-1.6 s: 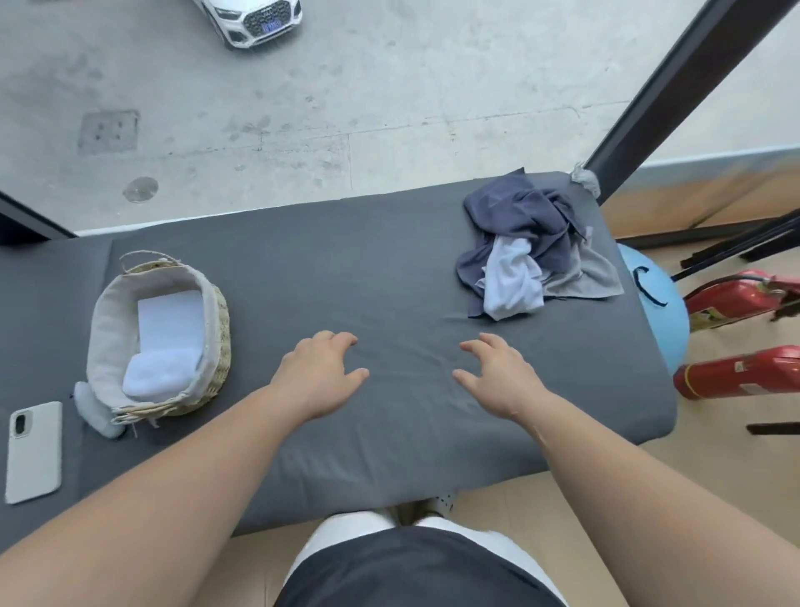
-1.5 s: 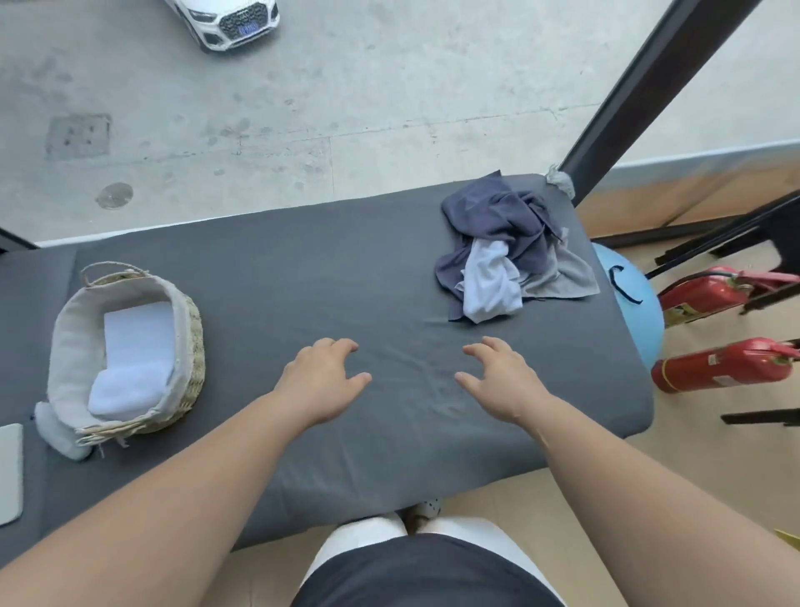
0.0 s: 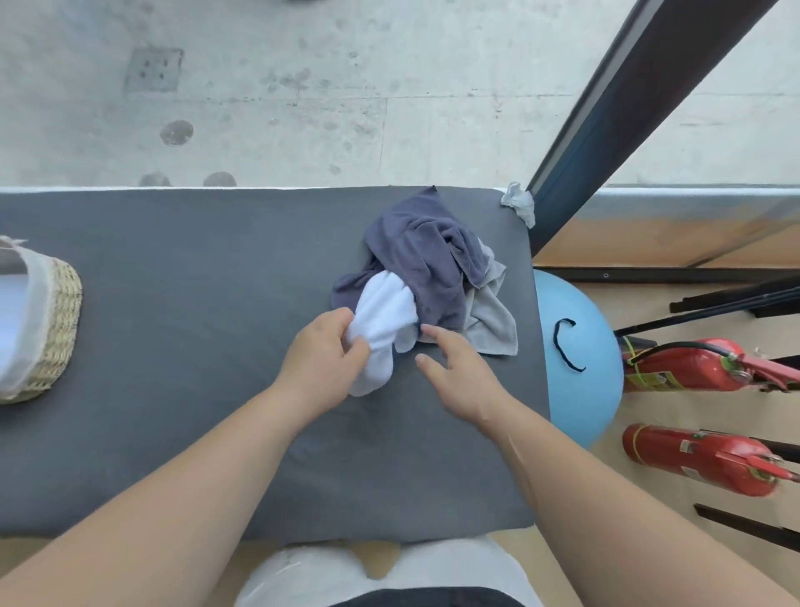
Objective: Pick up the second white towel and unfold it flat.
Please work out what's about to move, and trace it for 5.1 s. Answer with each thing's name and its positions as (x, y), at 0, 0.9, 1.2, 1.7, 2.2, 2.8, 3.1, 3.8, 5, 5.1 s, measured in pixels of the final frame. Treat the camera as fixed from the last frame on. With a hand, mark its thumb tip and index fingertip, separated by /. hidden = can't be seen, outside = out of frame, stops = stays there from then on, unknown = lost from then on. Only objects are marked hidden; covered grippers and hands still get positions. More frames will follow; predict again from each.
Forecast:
white towel: (381, 325) (320, 448) (334, 488) outside (302, 588) (358, 498) (363, 470) (359, 429) (329, 427) (327, 426)
left hand: (357, 337)/(339, 348) (264, 515)/(273, 460) (270, 525)/(264, 519) outside outside (275, 449)/(270, 463) (287, 395)/(275, 408) (259, 425)/(240, 403) (180, 400)/(161, 391) (175, 423)/(159, 414)
right hand: (420, 355)/(423, 323) (357, 441)/(347, 445) (277, 525)/(272, 522) outside outside (444, 471)/(444, 485) (444, 409)/(458, 422) (364, 435)/(385, 397) (277, 440)/(299, 399) (279, 438)/(297, 398)

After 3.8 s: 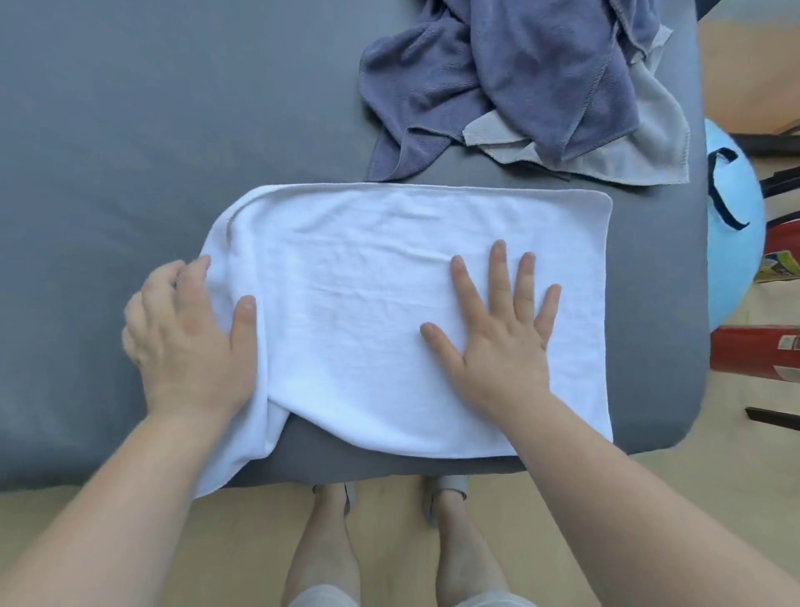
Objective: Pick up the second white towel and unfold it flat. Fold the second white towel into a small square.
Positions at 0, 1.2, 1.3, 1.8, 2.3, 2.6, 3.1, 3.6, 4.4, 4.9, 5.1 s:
white towel: (406, 319) (320, 315) (316, 314) (273, 304) (259, 297) (257, 288) (255, 317) (361, 319) (438, 318) (465, 322) (477, 322)
left hand: (244, 304)/(205, 269) (84, 262)/(46, 247) (82, 305)/(50, 290) (61, 365)/(42, 377) (57, 394)/(28, 400) (71, 408)/(49, 407) (122, 425)/(125, 406) (344, 412)/(356, 404) (457, 433)/(458, 422) (557, 427)/(534, 411) (523, 412)/(509, 416)
right hand: (431, 321)/(462, 259) (280, 332)/(311, 265) (283, 329)/(308, 265) (104, 317)/(91, 254) (76, 271)/(58, 181) (31, 266)/(26, 202) (34, 220)/(83, 198) (380, 266)/(377, 178) (470, 289)/(482, 204) (534, 289)/(557, 219) (522, 284)/(574, 209)

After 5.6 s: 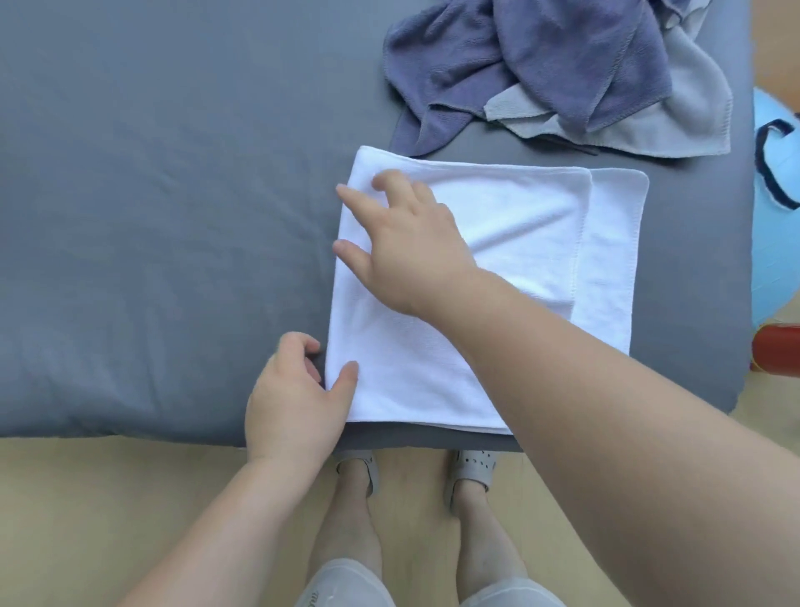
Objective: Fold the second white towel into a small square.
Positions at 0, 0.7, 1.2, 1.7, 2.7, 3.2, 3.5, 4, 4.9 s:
white towel: (481, 288) (358, 284) (295, 289) (317, 291) (339, 288) (355, 288) (351, 290) stops
left hand: (349, 362)/(320, 359) (234, 370)/(210, 388) (268, 355)/(231, 364) (392, 412)/(380, 398) (421, 408)/(418, 405) (448, 417)/(440, 415) (415, 354)/(404, 358) (319, 249)/(285, 190) (335, 233)/(316, 169)
right hand: (341, 237)/(346, 182) (204, 234)/(237, 173) (307, 225)/(327, 193) (396, 242)/(400, 208) (462, 248)/(459, 204) (481, 254)/(476, 221) (435, 254)/(453, 207) (363, 265)/(406, 202) (380, 221)/(406, 162)

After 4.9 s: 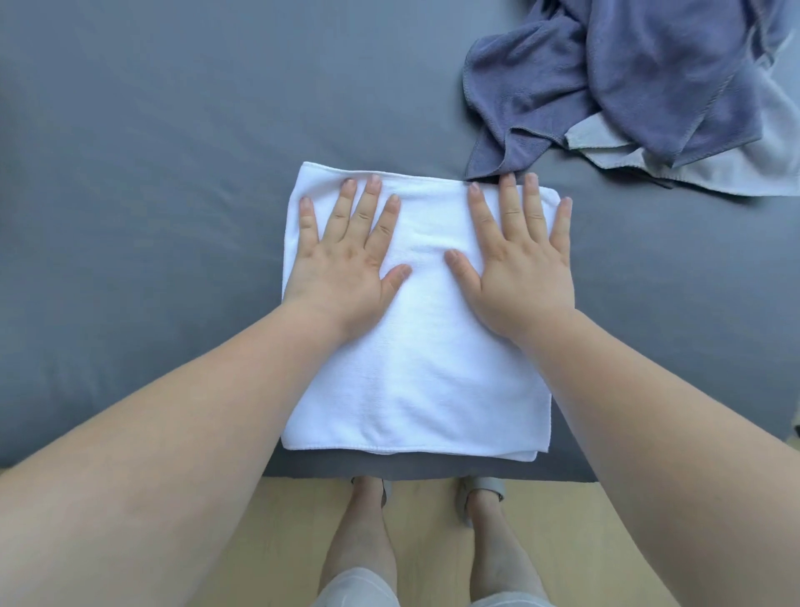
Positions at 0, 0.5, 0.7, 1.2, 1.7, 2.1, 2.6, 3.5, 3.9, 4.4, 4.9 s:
white towel: (419, 315) (418, 321) (418, 324) (424, 308) (415, 332) (408, 338) (411, 328) (421, 334) (413, 341) (413, 338) (435, 342)
left hand: (405, 259)/(388, 191) (375, 191)/(366, 192) (359, 196)/(362, 200) (306, 250)/(322, 254) (302, 379)/(321, 385) (338, 322)/(343, 304) (348, 253)/(323, 269) (409, 330)/(377, 257) (335, 341)/(322, 285) (305, 338)/(306, 285) (340, 340)/(340, 263)
right hand: (453, 247)/(479, 186) (507, 194)/(513, 199) (514, 215)/(511, 215) (543, 250)/(528, 249) (535, 369)/(513, 374) (455, 315)/(465, 298) (426, 285)/(447, 228) (476, 308)/(506, 252) (378, 344)/(406, 272) (372, 343)/(407, 277) (395, 344)/(415, 277)

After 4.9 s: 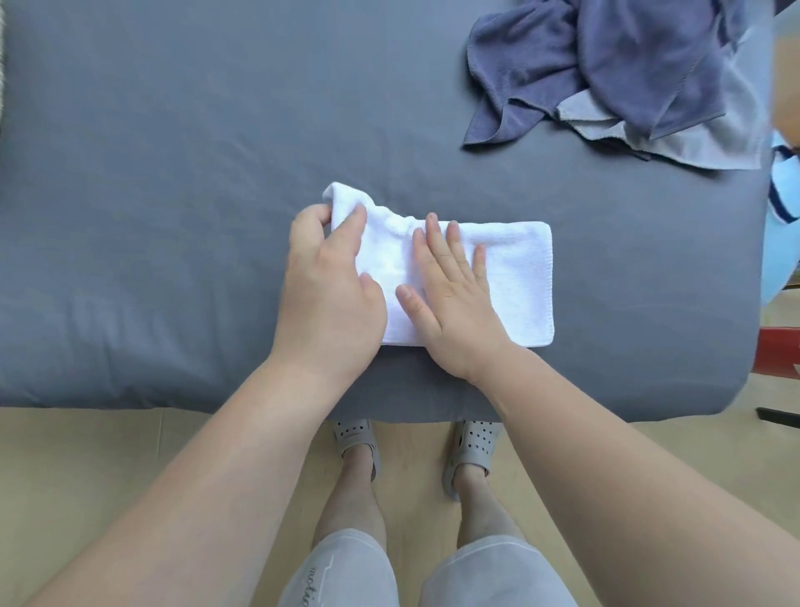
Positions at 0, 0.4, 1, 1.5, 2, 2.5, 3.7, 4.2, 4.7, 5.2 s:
white towel: (440, 278) (497, 276) (496, 278) (493, 276) (493, 281) (489, 277) (477, 312) (477, 288) (463, 302) (461, 299)
left hand: (354, 273)/(356, 202) (541, 284)/(538, 232) (514, 294)/(499, 229) (551, 312)/(509, 225) (550, 320)/(514, 233) (523, 321)/(488, 233) (452, 295)/(443, 271) (447, 299)/(450, 252) (456, 373)/(442, 298) (464, 286)/(447, 236)
right hand: (401, 285)/(420, 229) (568, 271)/(541, 254) (539, 284)/(523, 276) (533, 281)/(543, 292) (554, 284)/(561, 276) (502, 301)/(516, 237) (496, 296)/(492, 261) (528, 278)/(503, 265) (484, 349)/(486, 289) (463, 280)/(467, 229)

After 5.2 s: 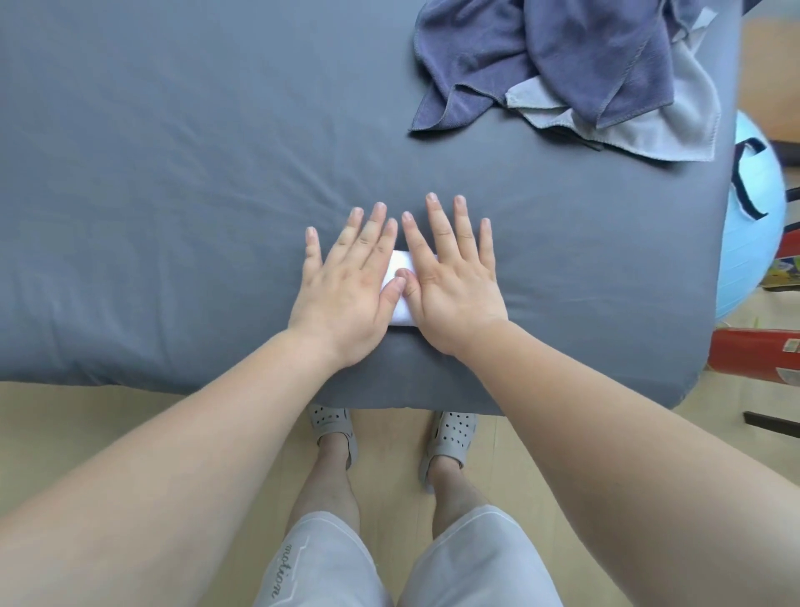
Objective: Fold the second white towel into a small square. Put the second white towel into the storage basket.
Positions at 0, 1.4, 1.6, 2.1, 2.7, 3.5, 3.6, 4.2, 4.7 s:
white towel: (400, 287) hidden hidden hidden outside outside outside outside outside

